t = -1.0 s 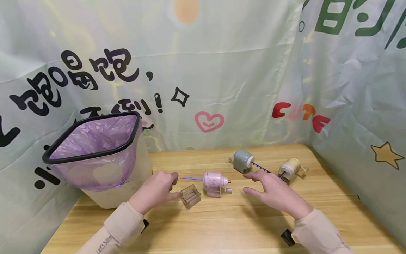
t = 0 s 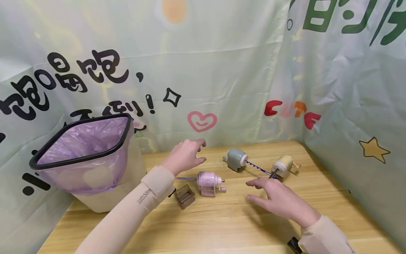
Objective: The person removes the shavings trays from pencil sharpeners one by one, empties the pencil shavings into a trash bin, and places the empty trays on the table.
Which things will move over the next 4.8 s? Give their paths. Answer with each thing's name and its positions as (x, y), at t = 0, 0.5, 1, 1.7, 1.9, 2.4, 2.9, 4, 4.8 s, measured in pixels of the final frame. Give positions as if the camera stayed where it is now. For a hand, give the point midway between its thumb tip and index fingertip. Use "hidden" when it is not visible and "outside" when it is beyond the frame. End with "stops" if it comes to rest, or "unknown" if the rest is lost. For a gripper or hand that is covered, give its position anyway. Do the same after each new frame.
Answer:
translucent gray-green shavings tray: (239, 167) (239, 167) (239, 167) (240, 167) (240, 167) (239, 170) (239, 172) (235, 170) (228, 168)
left hand: (209, 155) (231, 153) (241, 153) (242, 156) (242, 156) (240, 160) (241, 159) (236, 161) (228, 159)
right hand: (249, 191) (253, 198) (256, 203) (256, 205) (257, 205) (257, 206) (257, 206) (253, 207) (252, 206)

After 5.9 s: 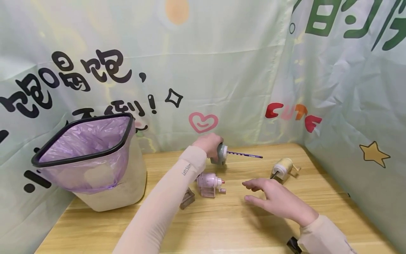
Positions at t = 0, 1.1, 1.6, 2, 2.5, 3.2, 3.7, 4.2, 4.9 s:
gray-green pencil sharpener with blue pencil: (219, 153) (213, 149) (210, 150) (206, 154) (199, 159) (190, 172) (184, 177) (181, 185) (179, 192)
translucent gray-green shavings tray: (221, 162) (217, 157) (216, 158) (213, 163) (208, 168) (201, 180) (194, 186) (191, 194) (191, 202)
left hand: (223, 155) (217, 150) (215, 151) (212, 155) (204, 159) (196, 171) (190, 177) (188, 184) (186, 191)
right hand: (246, 192) (247, 169) (247, 164) (243, 165) (237, 168) (226, 176) (219, 182) (215, 186) (209, 194)

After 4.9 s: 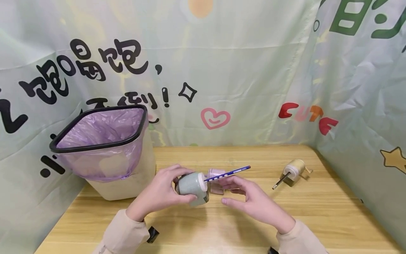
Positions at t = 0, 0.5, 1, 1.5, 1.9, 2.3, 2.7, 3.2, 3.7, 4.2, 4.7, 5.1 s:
gray-green pencil sharpener with blue pencil: (192, 187) (192, 188) (193, 189) (194, 189) (195, 187) (197, 186) (197, 186) (196, 188) (197, 188) (194, 189) (189, 189) (178, 190)
translucent gray-green shavings tray: (204, 198) (203, 199) (204, 200) (205, 199) (207, 198) (209, 197) (209, 197) (209, 197) (210, 197) (211, 195) (212, 193) (215, 193)
left hand: (199, 187) (199, 189) (199, 190) (201, 190) (202, 188) (202, 187) (201, 187) (201, 188) (201, 189) (199, 189) (193, 189) (182, 192)
right hand: (222, 192) (215, 196) (208, 195) (205, 196) (208, 193) (211, 193) (211, 194) (211, 195) (210, 196) (215, 195) (221, 194) (223, 195)

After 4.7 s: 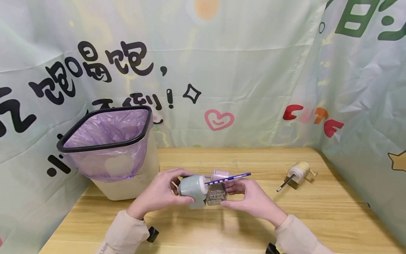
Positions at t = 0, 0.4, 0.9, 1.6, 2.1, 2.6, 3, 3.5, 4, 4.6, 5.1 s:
gray-green pencil sharpener with blue pencil: (193, 190) (182, 191) (173, 193) (171, 195) (171, 197) (172, 199) stops
translucent gray-green shavings tray: (216, 194) (219, 194) (224, 194) (232, 191) (235, 189) (235, 188) (234, 186) (232, 184) (230, 182) (224, 176) (216, 166)
left hand: (197, 190) (186, 193) (178, 195) (175, 197) (174, 199) (176, 200) (177, 199) (177, 198) (175, 192) (166, 181) (139, 166)
right hand: (226, 196) (228, 196) (233, 196) (241, 192) (244, 190) (244, 188) (244, 187) (242, 184) (239, 182) (233, 176) (225, 166)

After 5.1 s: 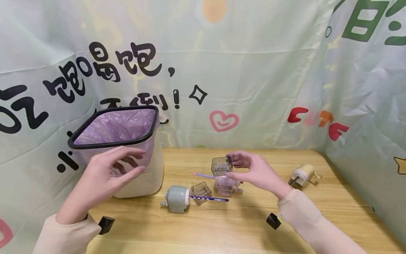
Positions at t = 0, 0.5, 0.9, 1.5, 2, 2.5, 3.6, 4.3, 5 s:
translucent gray-green shavings tray: (221, 166) (214, 148) (204, 138) (189, 126) (176, 119) (161, 116) (146, 120) (144, 120) (143, 121)
left hand: (147, 164) (109, 141) (95, 134) (86, 132) stops
right hand: (231, 166) (223, 149) (212, 137) (197, 125) (183, 118) (165, 114) (149, 118) (146, 120) (146, 121)

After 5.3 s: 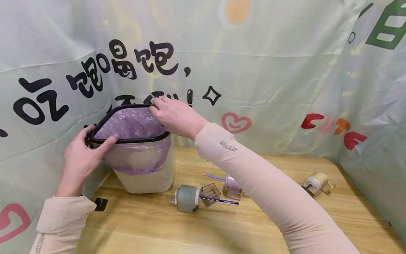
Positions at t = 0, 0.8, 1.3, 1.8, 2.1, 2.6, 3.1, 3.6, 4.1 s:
translucent gray-green shavings tray: (159, 119) hidden hidden hidden hidden (171, 114) (187, 116) (208, 127) (223, 143)
right hand: (161, 111) (160, 109) (154, 114) (157, 111) (164, 112) (175, 115) (191, 117) (216, 129) (231, 145)

